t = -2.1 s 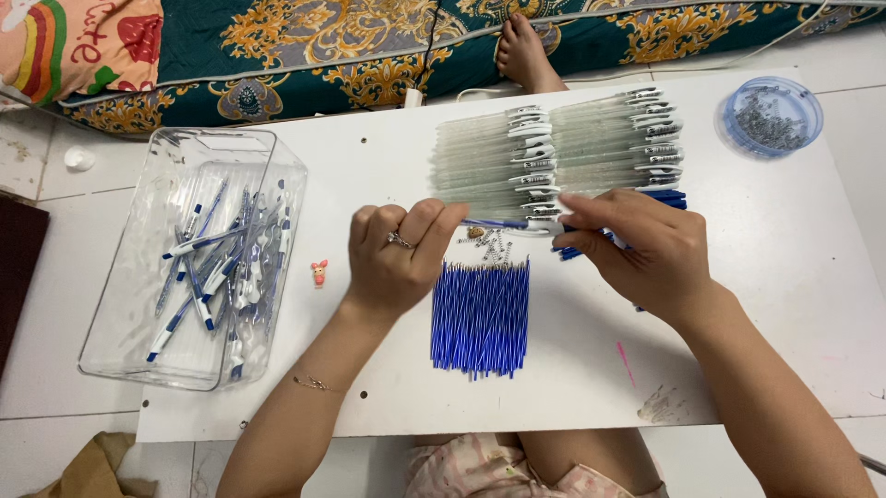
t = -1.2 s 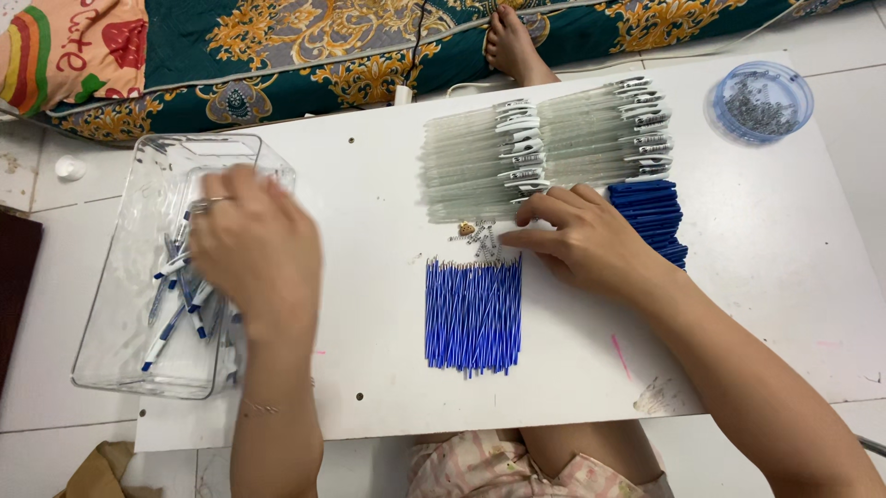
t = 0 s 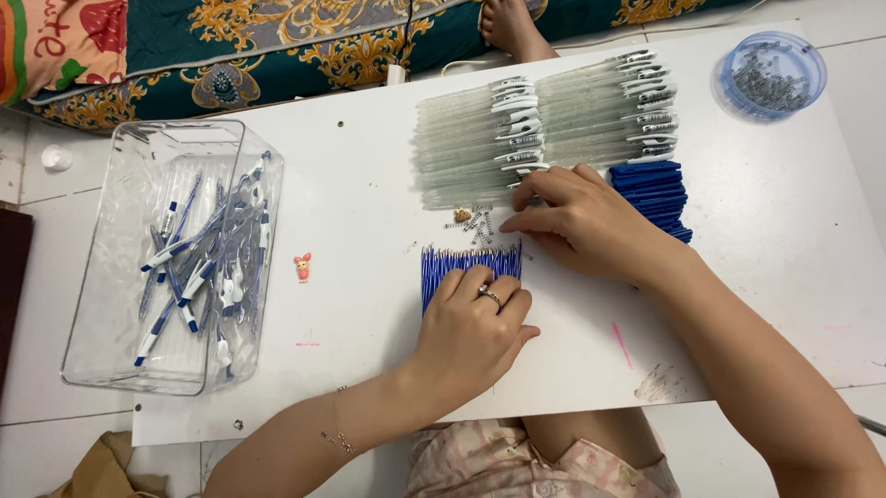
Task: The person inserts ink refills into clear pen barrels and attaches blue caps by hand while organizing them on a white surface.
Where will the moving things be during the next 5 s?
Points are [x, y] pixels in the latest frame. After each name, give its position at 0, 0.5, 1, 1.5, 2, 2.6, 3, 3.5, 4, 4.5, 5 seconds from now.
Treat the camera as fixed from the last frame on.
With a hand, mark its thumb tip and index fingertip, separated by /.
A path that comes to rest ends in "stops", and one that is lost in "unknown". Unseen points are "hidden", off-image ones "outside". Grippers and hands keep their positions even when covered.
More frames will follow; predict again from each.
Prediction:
clear pen barrel with white clip: hidden hidden hidden hidden hidden [481, 201] [483, 202] [489, 188] [499, 189] stops
blue ink refill: hidden hidden [524, 284] [528, 298] [530, 297] [525, 326] [508, 303] [625, 136] [650, 126] [659, 131] [616, 128]
left hand: [529, 327]/[520, 302] [529, 325]/[523, 312] [527, 332]/[525, 316] [534, 341]/[521, 324] [538, 337]/[521, 321] [446, 204]/[443, 192] [443, 202]/[441, 197] [446, 202]/[439, 199] [456, 205]/[447, 207] [471, 214]/[469, 213] [474, 218]/[484, 223]
right hand: [522, 225]/[511, 233] [533, 250]/[533, 239] [548, 244]/[552, 236] [544, 237]/[537, 244] [542, 260]/[535, 272] [542, 294]/[534, 296] [537, 268]/[527, 273] [566, 187]/[564, 168] [580, 159]/[582, 144] [584, 163]/[581, 150] [558, 202]/[571, 159]

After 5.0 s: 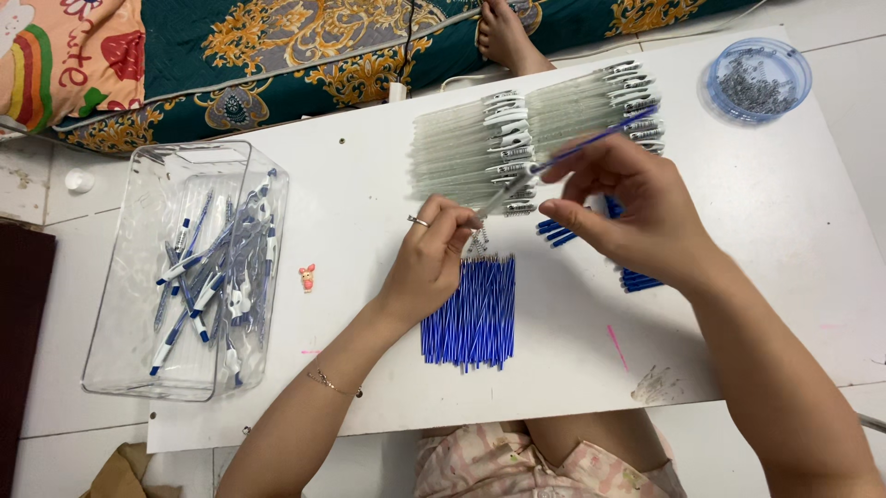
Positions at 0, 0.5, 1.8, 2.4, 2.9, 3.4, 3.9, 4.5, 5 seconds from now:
clear pen barrel with white clip: [496, 202] [458, 196] [469, 203] [470, 218] [469, 221] [465, 222] [462, 224] [467, 229] [461, 235]
blue ink refill: [598, 138] [455, 148] [456, 209] [462, 220] [460, 222] [458, 223] [457, 224] [459, 230] [455, 236]
blue pen cap: hidden [600, 231] [543, 179] [528, 204] [521, 207] [513, 211] [509, 212] [518, 221] [505, 230]
left hand: [470, 227]/[479, 231] [455, 218]/[473, 222] [408, 230]/[412, 241] [412, 235]/[422, 241] [416, 237]/[422, 246] [408, 234]/[414, 243] [412, 235]/[415, 248] [431, 234]/[428, 253] [423, 236]/[406, 254]
right hand: [547, 209]/[557, 169] [596, 239]/[588, 244] [601, 159]/[576, 169] [593, 180]/[552, 197] [587, 185]/[541, 201] [566, 195]/[528, 201] [593, 190]/[532, 208] [534, 213]/[524, 198] [554, 216]/[529, 227]

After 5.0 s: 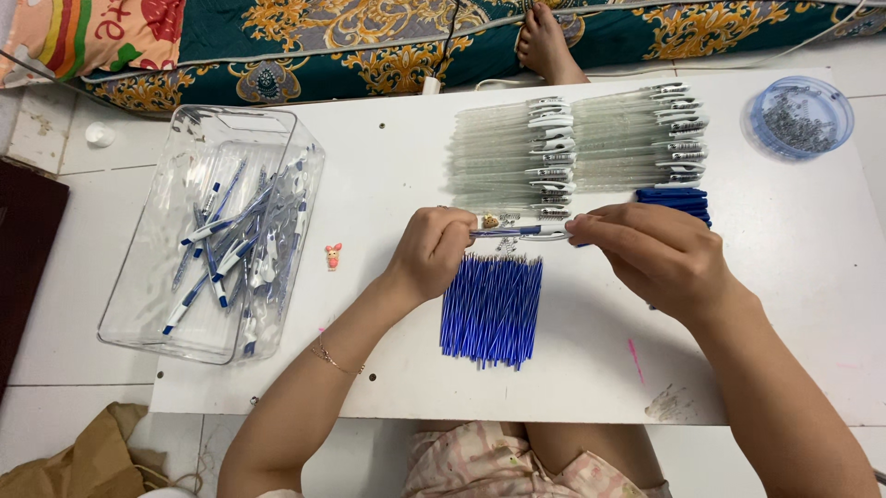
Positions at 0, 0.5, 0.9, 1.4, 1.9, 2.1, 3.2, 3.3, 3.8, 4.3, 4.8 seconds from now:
clear pen barrel with white clip: [509, 231] [415, 199] [347, 176] [268, 149] stops
blue pen cap: [568, 228] [434, 198] [336, 176] [223, 151] stops
blue ink refill: hidden hidden hidden hidden [536, 315] [573, 309] [573, 261] [573, 262] [617, 212] [603, 197] [596, 209]
left hand: [459, 229]/[441, 245] [402, 187]/[397, 188] [256, 196]/[245, 218] [499, 243]/[510, 241] [504, 237]/[494, 245] [498, 235]/[491, 245] [510, 245]/[505, 252] [512, 245]/[509, 254] [485, 213]/[485, 213] [465, 199]/[470, 193] [483, 201]/[482, 193]
right hand: [603, 224]/[576, 231] [564, 230]/[562, 191] [562, 233]/[557, 226] [563, 243]/[558, 241] [547, 296]/[542, 297] [556, 289]/[551, 286] [558, 261]/[552, 259] [556, 262]/[550, 260] [602, 207]/[598, 206] [592, 194]/[590, 193] [573, 204]/[568, 204]

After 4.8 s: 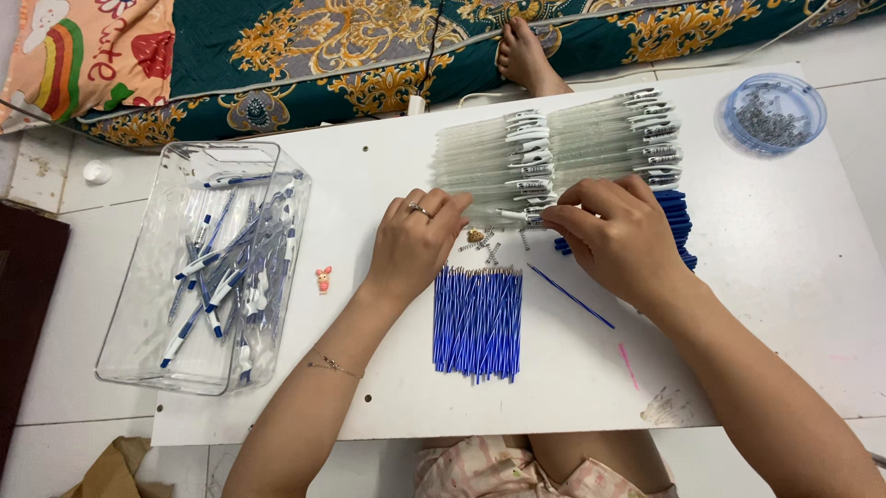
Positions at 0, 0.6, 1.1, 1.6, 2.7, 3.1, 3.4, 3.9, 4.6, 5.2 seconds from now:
clear pen barrel with white clip: [487, 212] [484, 200] [490, 209] [491, 219] [480, 210] [483, 213] [483, 219] [486, 229] [489, 228] [492, 236]
blue ink refill: [574, 217] [582, 198] [596, 190] [584, 187] [472, 213] [477, 215] [480, 219] [483, 229] [486, 228] [489, 236]
blue pen cap: hidden hidden hidden hidden [564, 215] [563, 198] [550, 212] [541, 226] [543, 225] [540, 235]
left hand: [465, 215]/[463, 208] [465, 209]/[459, 206] [473, 214]/[467, 210] [491, 226]/[479, 221] [458, 222]/[473, 206] [447, 218]/[473, 207] [439, 220]/[477, 209] [471, 223]/[480, 218] [472, 223]/[481, 218] [474, 230]/[490, 222]
right hand: [552, 213]/[546, 214] [575, 194]/[561, 195] [577, 194]/[560, 199] [568, 248]/[532, 263] [580, 223]/[577, 210] [591, 198]/[583, 191] [586, 208]/[572, 199] [556, 222]/[547, 220] [566, 218]/[549, 222] [547, 233]/[541, 230]

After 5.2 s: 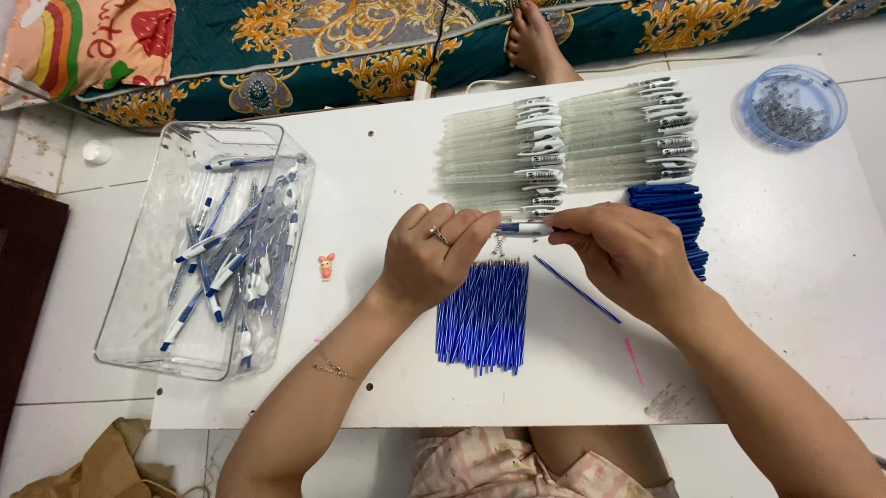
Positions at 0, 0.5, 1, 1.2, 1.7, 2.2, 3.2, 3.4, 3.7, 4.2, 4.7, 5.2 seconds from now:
clear pen barrel with white clip: [501, 228] [476, 196] hidden hidden hidden hidden hidden hidden hidden hidden hidden hidden
blue ink refill: [577, 289] [577, 289] [577, 289] [577, 289] [584, 283] [572, 281] [576, 314] [574, 312] [568, 317] [589, 244] [645, 157] [642, 159]
clear pen barrel with white clip: hidden hidden hidden hidden hidden hidden hidden hidden [504, 215] [504, 212] [506, 202] [511, 189]
small metal spring: [534, 233] [534, 233] [534, 233] [536, 232] hidden hidden hidden hidden hidden hidden [584, 191] [575, 177]
left hand: [483, 222]/[499, 214] [431, 198]/[446, 195] [245, 211]/[232, 201] [337, 174]/[335, 160] [583, 375]/[594, 322] [596, 372]/[608, 304] [588, 395]/[584, 347] [587, 376]/[578, 347] [570, 325]/[574, 307] [466, 191]/[468, 179] [478, 203]/[468, 196] [485, 205]/[473, 207]
right hand: [558, 226]/[551, 224] [552, 225]/[553, 195] [559, 239]/[545, 231] [548, 244]/[535, 242] [557, 249]/[556, 249] [557, 244]/[554, 246] [576, 253]/[567, 264] [577, 264]/[572, 279] [578, 285]/[576, 293] [565, 249]/[562, 248] [600, 187]/[595, 176] [598, 178]/[595, 171]

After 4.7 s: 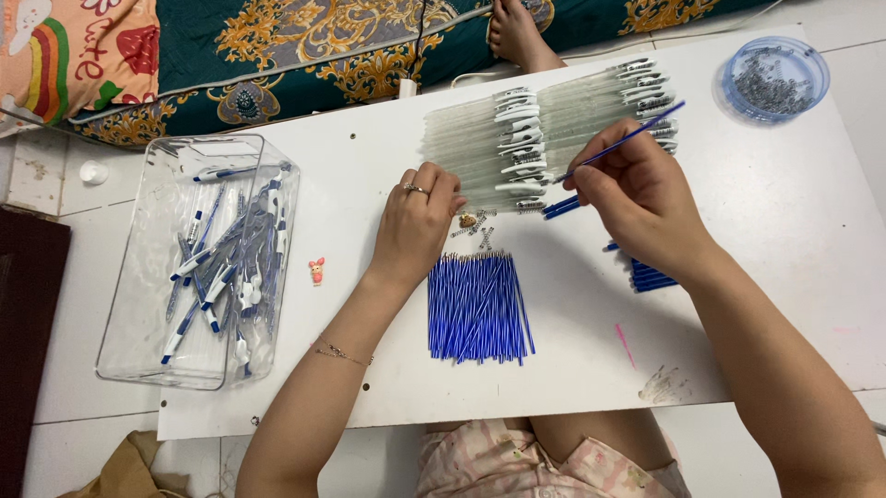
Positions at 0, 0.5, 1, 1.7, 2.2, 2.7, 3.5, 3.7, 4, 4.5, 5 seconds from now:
blue ink refill: [623, 140] [620, 142] [612, 154] [617, 180] [409, 63] [459, 182] [476, 201] [475, 199] [483, 207] [478, 218] [480, 225]
clear pen barrel with white clip: [490, 194] [492, 180] [495, 182] [501, 196] [436, 155] [459, 177] [482, 198] [480, 197] [486, 205] [482, 216] [479, 223]
blue pen cap: hidden hidden hidden hidden [568, 205] [559, 207] [551, 174] [549, 180] [547, 190] [533, 210] [527, 219]
left hand: [463, 197]/[452, 191] [468, 198]/[457, 201] [472, 199]/[460, 205] [476, 206]/[467, 209] [449, 195]/[448, 185] [455, 201]/[471, 191] [448, 198]/[469, 194] [446, 199]/[467, 193] [460, 203]/[472, 196] [469, 214]/[475, 209] [464, 219]/[479, 222]
right hand: [580, 172]/[574, 162] [577, 164]/[573, 158] [566, 176]/[562, 166] [557, 184]/[556, 166] [598, 214]/[594, 224] [587, 211]/[569, 208] [583, 170]/[576, 166] [590, 167]/[575, 172] [587, 175]/[567, 184] [539, 210]/[533, 208] [543, 222]/[526, 228]

